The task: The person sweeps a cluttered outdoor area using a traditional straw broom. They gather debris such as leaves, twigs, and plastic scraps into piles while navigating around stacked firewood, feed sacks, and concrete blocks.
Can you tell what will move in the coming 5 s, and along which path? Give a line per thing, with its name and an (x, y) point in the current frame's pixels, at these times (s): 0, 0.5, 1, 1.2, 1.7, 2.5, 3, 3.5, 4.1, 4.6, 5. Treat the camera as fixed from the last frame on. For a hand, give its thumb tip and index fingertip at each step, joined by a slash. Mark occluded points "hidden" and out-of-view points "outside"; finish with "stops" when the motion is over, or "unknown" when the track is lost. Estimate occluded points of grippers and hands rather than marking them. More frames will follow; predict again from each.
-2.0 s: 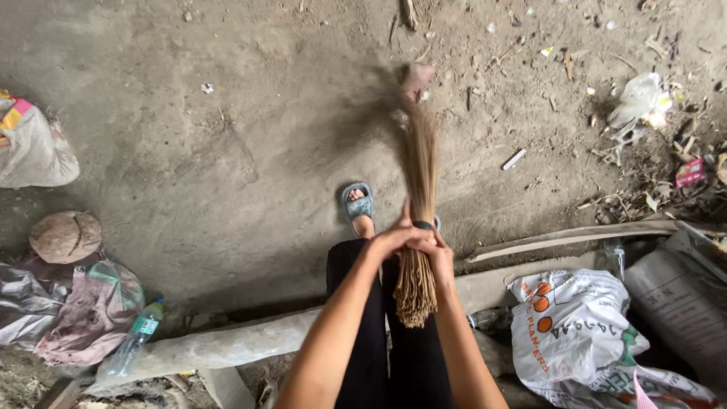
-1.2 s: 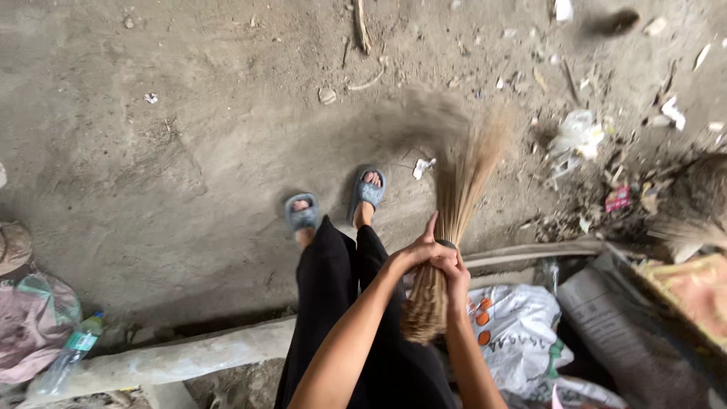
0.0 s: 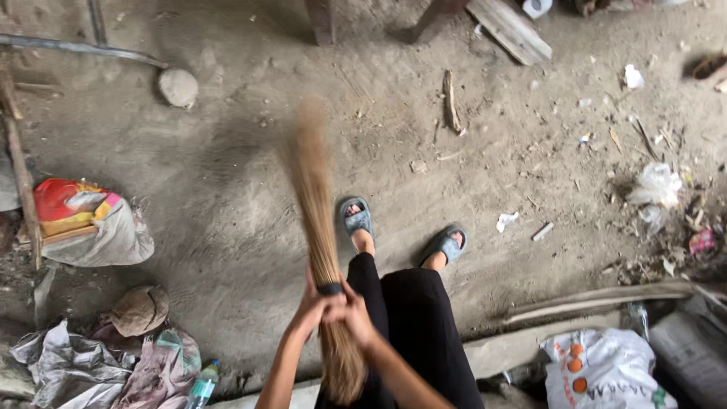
light straw broom with black band: (323, 250) (470, 221) (531, 168) (574, 164) (551, 96) (623, 51) outside outside (726, 101) (719, 124) (706, 109)
dark brown coconut husk piece: hidden hidden hidden hidden hidden hidden hidden hidden (693, 111) (705, 93) (705, 93)
small white plastic cup: (536, 7) (536, 7) (536, 7) (536, 7) (536, 7) (628, 38) (719, 127) stops
short wooden stick: (452, 102) (452, 102) (526, 127) (558, 138) (588, 147) stops
left hand: (338, 299)/(305, 257) (433, 267)/(441, 227) (529, 203)/(505, 162) (559, 209)/(546, 162) (551, 122)/(535, 82) (625, 75)/(600, 33) outside outside/(720, 29) outside/(713, 89) (721, 160)/(692, 115) (713, 146)/(681, 103)
right hand: (326, 309)/(328, 271) (426, 264)/(457, 252) (529, 205)/(517, 195) (550, 209)/(555, 199) (554, 123)/(537, 116) (601, 81)/(593, 79) outside outside (714, 130)/(688, 128) outside/(696, 145) (721, 147)/(684, 135)

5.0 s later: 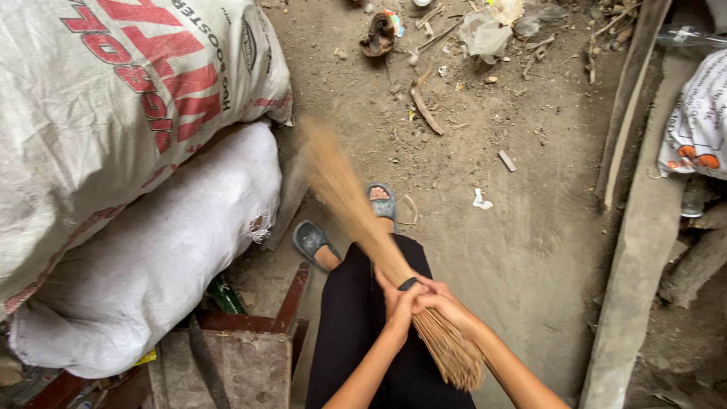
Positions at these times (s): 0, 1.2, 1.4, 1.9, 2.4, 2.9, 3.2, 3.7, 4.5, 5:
light straw broom with black band: (386, 252) (397, 259) (393, 270) (415, 306) (347, 235) (386, 297) (376, 273) (399, 350) (420, 294) (473, 270)
left hand: (416, 286)/(379, 260) (396, 250)/(387, 253) (399, 257)/(388, 261) (430, 288)/(418, 290) (341, 163)/(337, 149) (329, 126)/(326, 103) (339, 153)/(337, 136) (368, 186)/(367, 171) (391, 202)/(390, 188) (414, 121)/(415, 109)
right hand: (416, 304)/(405, 276) (436, 202)/(435, 228) (448, 235)/(431, 251) (365, 348)/(372, 341) (332, 226)/(322, 223) (355, 327)/(354, 313) (360, 262)/(357, 263) (360, 364)/(358, 362) (396, 285)/(388, 282) (463, 316)/(444, 298)

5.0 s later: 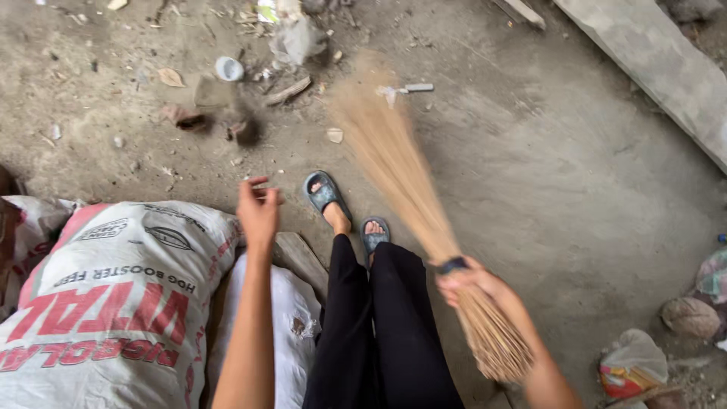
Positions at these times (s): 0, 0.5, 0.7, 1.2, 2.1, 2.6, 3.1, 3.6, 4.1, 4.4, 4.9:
light straw broom with black band: (429, 227) (280, 190) (353, 182) (359, 112) (391, 7) outside outside outside outside outside outside
left hand: (269, 189)/(263, 179) (259, 171)/(250, 164) (253, 155)/(237, 147) (298, 130)/(284, 126) (301, 64)/(288, 66) (269, 27)/(256, 29) (229, 2)/(220, 11) outside/(123, 28) outside outside outside
right hand: (452, 272)/(432, 268) (292, 232)/(295, 230) (375, 241)/(379, 220) (361, 147)/(362, 155) (443, 38)/(434, 49) (390, 3)/(388, 2) (281, 12)/(287, 12) outside outside outside outside

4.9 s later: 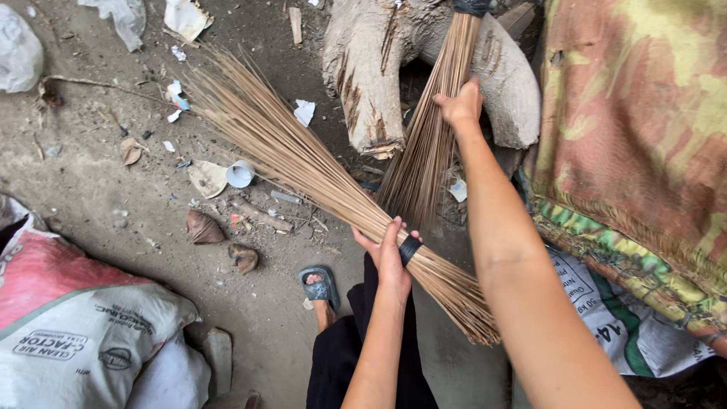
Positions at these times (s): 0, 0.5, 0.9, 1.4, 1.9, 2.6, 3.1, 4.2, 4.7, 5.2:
light straw broom with black band: (358, 210) (333, 217) (308, 258) (357, 338) (408, 371) (453, 392) (458, 395) (489, 365) (495, 369) (465, 379)
darker straw broom with black band: (445, 85) (452, 126) (502, 164) (556, 354) (532, 245) stops
pink wrapper: (423, 157) (423, 157) (423, 157) (423, 157) (423, 157) (424, 147) (332, 136) (288, 25) stops
left hand: (397, 221)/(352, 220) (374, 239)/(320, 226) (340, 281)/(298, 257) (384, 357)/(357, 329) (438, 386)/(411, 361) outside/(436, 375) outside/(443, 393) (495, 406)/(459, 347) (516, 403)/(472, 341) outside/(441, 358)
right hand: (436, 98)/(468, 84) (435, 179)/(476, 153) (472, 230)/(527, 218) (531, 389)/outside (558, 381)/(536, 373) outside outside outside/(468, 389) outside/(476, 384) outside/(447, 398)

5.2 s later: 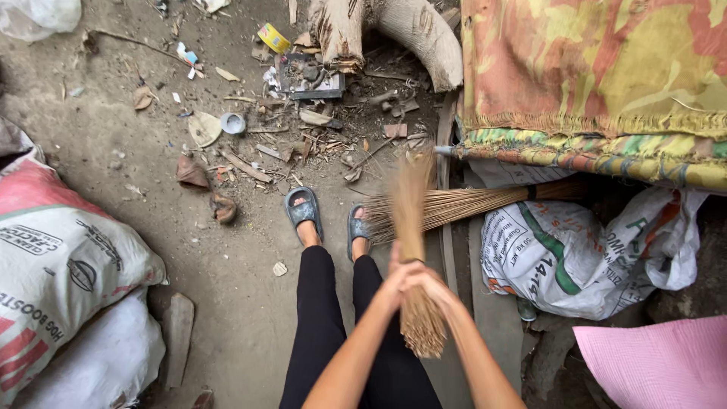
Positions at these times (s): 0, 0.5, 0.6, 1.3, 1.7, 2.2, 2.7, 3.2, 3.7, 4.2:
light straw broom with black band: (411, 248) (396, 230) (400, 227) (426, 196) (414, 209) (307, 201) (267, 208) (240, 198) (265, 165) (222, 130)
left hand: (422, 270)/(393, 239) (411, 253)/(386, 222) (414, 256)/(381, 220) (439, 220)/(410, 191) (439, 242)/(395, 206) (322, 227)/(290, 193) (284, 229)/(261, 204) (254, 224)/(231, 196) (270, 178)/(258, 151) (242, 139)/(233, 109)
right hand: (405, 288)/(398, 279) (397, 275)/(394, 262) (406, 283)/(401, 262) (421, 234)/(416, 219) (435, 272)/(425, 234) (314, 254)/(311, 224) (279, 255)/(279, 244) (243, 248)/(248, 234) (230, 177)/(232, 166) (197, 161)/(203, 157)

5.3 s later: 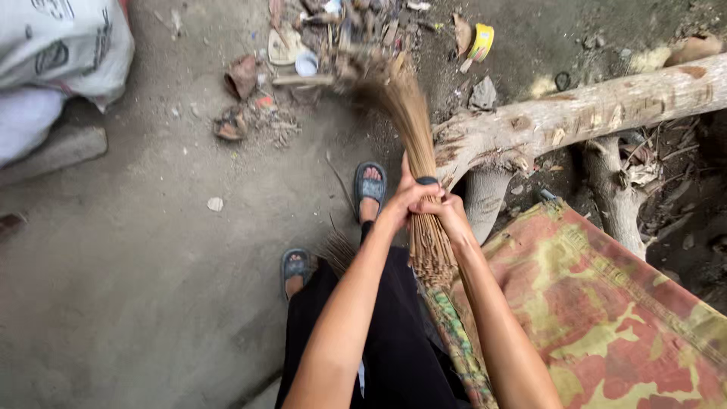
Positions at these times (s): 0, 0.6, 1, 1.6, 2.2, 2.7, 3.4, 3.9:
light straw broom with black band: (423, 168) (367, 250) (416, 162) (438, 156) (368, 163) (206, 221) (261, 144) (253, 195)
small white plastic cup: (307, 65) (307, 65) (307, 65) (307, 65) (288, 58) hidden hidden hidden
pale flat shell piece: (284, 45) (284, 45) (284, 45) (284, 45) (284, 45) (284, 45) outside outside
left hand: (430, 196)/(408, 155) (398, 263)/(347, 234) (432, 224)/(395, 170) (437, 211)/(415, 152) (389, 182)/(370, 164) (252, 263)/(200, 239) (269, 206)/(259, 139) (287, 201)/(260, 189)
right hand: (416, 211)/(413, 206) (394, 287)/(386, 280) (410, 255)/(414, 219) (402, 233)/(426, 201) (366, 195)/(363, 195) (241, 308)/(242, 262) (233, 225)/(253, 202) (254, 214)/(259, 224)

